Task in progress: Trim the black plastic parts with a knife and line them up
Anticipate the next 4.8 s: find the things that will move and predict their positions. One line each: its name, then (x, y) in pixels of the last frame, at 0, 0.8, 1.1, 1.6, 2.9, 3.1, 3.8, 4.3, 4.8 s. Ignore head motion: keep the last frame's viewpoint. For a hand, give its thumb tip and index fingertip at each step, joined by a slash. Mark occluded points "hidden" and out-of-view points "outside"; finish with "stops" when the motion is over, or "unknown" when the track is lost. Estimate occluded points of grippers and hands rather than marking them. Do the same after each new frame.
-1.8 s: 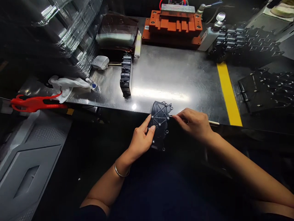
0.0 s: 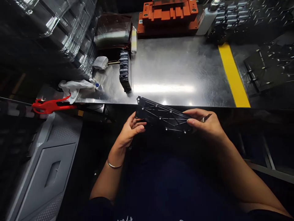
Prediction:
black ribbed plastic part: (163, 117) (151, 130) (153, 132) (151, 126) (135, 117) (140, 118) (153, 120) (167, 137) (158, 147)
slim craft knife: (204, 119) (179, 136) (176, 136) (192, 127) (181, 134) (184, 135) (184, 146) (200, 110) (211, 122)
left hand: (146, 126)/(142, 112) (152, 127)/(146, 120) (151, 127)/(149, 123) (159, 134)/(156, 126) (145, 120)/(138, 112) unknown
right hand: (182, 121)/(181, 116) (171, 134)/(165, 130) (167, 135)/(163, 134) (176, 129)/(175, 118) (175, 133)/(172, 131) (174, 135)/(173, 133) (175, 147)/(171, 146) (188, 109)/(186, 110) (195, 130)/(189, 128)

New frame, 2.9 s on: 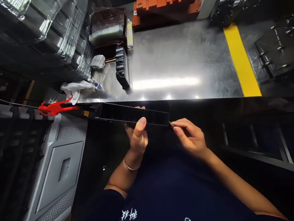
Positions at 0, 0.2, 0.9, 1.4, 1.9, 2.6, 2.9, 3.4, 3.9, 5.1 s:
black ribbed plastic part: (132, 114) (137, 115) (152, 117) (167, 133) (157, 143) (162, 137) (162, 135) (162, 137) (165, 128) (166, 135)
slim craft knife: (181, 130) (184, 131) (184, 142) (201, 104) (212, 115) (197, 113) (191, 117) (195, 120) (208, 125) (207, 127)
right hand: (175, 129)/(172, 127) (174, 131)/(172, 129) (175, 143)/(170, 142) (188, 104)/(186, 105) (195, 125)/(190, 123) (184, 111)/(181, 116) (180, 115)/(176, 116) (182, 118)/(178, 121) (182, 133)/(196, 134) (195, 128)/(192, 133)

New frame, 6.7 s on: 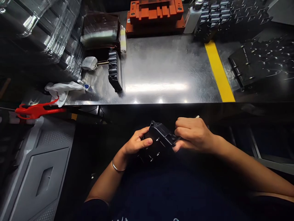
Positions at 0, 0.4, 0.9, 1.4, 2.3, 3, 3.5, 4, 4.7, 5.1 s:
black ribbed plastic part: (158, 143) (158, 143) (149, 122) (147, 125) (147, 129) (151, 137) (148, 134) (152, 136) (149, 122) (148, 129)
slim craft knife: (187, 130) (188, 131) (174, 129) (173, 129) (176, 127) (178, 145) (177, 142) (180, 140) (183, 126) (180, 127)
left hand: (152, 140)/(159, 130) (153, 143)/(159, 129) (142, 125)/(142, 122) (144, 127)/(145, 125) (142, 129)/(145, 128) (145, 145)/(146, 139) (145, 139)/(147, 135) (145, 134)/(150, 135) (151, 133)/(151, 128) (147, 126)/(146, 130)
right hand: (173, 150)/(181, 138) (177, 147)/(176, 139) (168, 122)/(165, 127) (173, 118)/(166, 117) (170, 126)/(168, 126) (175, 172)/(174, 154) (168, 153)/(178, 147) (177, 145)/(179, 141) (170, 126)/(169, 117) (166, 126)/(167, 130)

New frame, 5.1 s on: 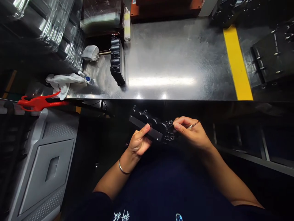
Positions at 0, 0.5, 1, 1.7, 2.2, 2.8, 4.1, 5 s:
black ribbed plastic part: (152, 126) (153, 130) (153, 129) (157, 132) (151, 126) (150, 123) (142, 123) (137, 122)
slim craft knife: (187, 127) (192, 134) (188, 130) (194, 118) (192, 124) (175, 128) (182, 122) (185, 117)
left hand: (151, 124)/(150, 127) (152, 132)/(154, 131) (152, 127)/(154, 127) (152, 132)/(152, 132) (147, 128)/(148, 126) (149, 126)/(151, 125) (146, 132)/(148, 140) (150, 125)/(150, 127)
right hand: (172, 125)/(172, 129) (181, 133)/(177, 132) (172, 138)/(176, 133) (174, 126)/(177, 128) (180, 120)/(173, 130) (169, 120)/(163, 126) (172, 116)/(166, 119) (172, 115)/(173, 112)

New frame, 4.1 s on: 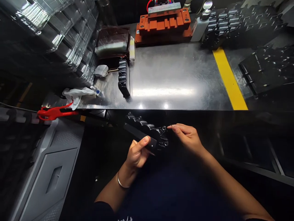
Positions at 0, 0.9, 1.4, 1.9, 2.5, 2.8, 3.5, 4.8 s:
black ribbed plastic part: (145, 133) (140, 132) (139, 132) (153, 137) (155, 137) (156, 136) (157, 150) (157, 150)
slim craft knife: (181, 131) (184, 126) (185, 135) (189, 131) (189, 131) (184, 136) (175, 137) (179, 141)
left hand: (149, 141)/(151, 148) (152, 134)/(152, 136) (154, 136)/(154, 140) (159, 140)/(159, 140) (158, 139)/(158, 139) (154, 134)/(155, 137) stops
right hand: (172, 126)/(167, 129) (171, 125)/(172, 122) (167, 136)/(169, 140) (171, 154)/(180, 143) (170, 150)/(183, 144) (173, 151)/(166, 141) (164, 137)/(160, 137) (171, 141)/(173, 149)

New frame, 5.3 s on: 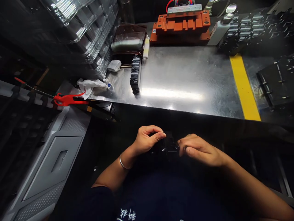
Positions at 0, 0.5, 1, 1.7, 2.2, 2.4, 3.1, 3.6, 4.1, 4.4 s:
black ribbed plastic part: (165, 146) (166, 142) (166, 141) (164, 139) (163, 139) (163, 139) (164, 137) (169, 137) (162, 128) (165, 97)
slim craft knife: (189, 145) (187, 141) (186, 139) (189, 134) (191, 133) (191, 133) (189, 135) (195, 143) (186, 141) (186, 103)
left hand: (168, 135)/(164, 138) (167, 130)/(164, 135) (164, 127)/(163, 132) (162, 121)/(161, 128) (162, 120)/(160, 129) (162, 120)/(160, 129) (161, 120)/(160, 127) (165, 124)/(162, 128) (153, 115)/(154, 120) (151, 112)/(150, 109)
right hand: (184, 151)/(183, 157) (173, 147)/(186, 148) (174, 143)/(183, 145) (183, 133)/(181, 138) (178, 131)/(177, 132) (178, 131)/(176, 132) (179, 135)/(177, 140) (186, 153)/(182, 153) (165, 147)/(169, 137) (166, 103)/(171, 91)

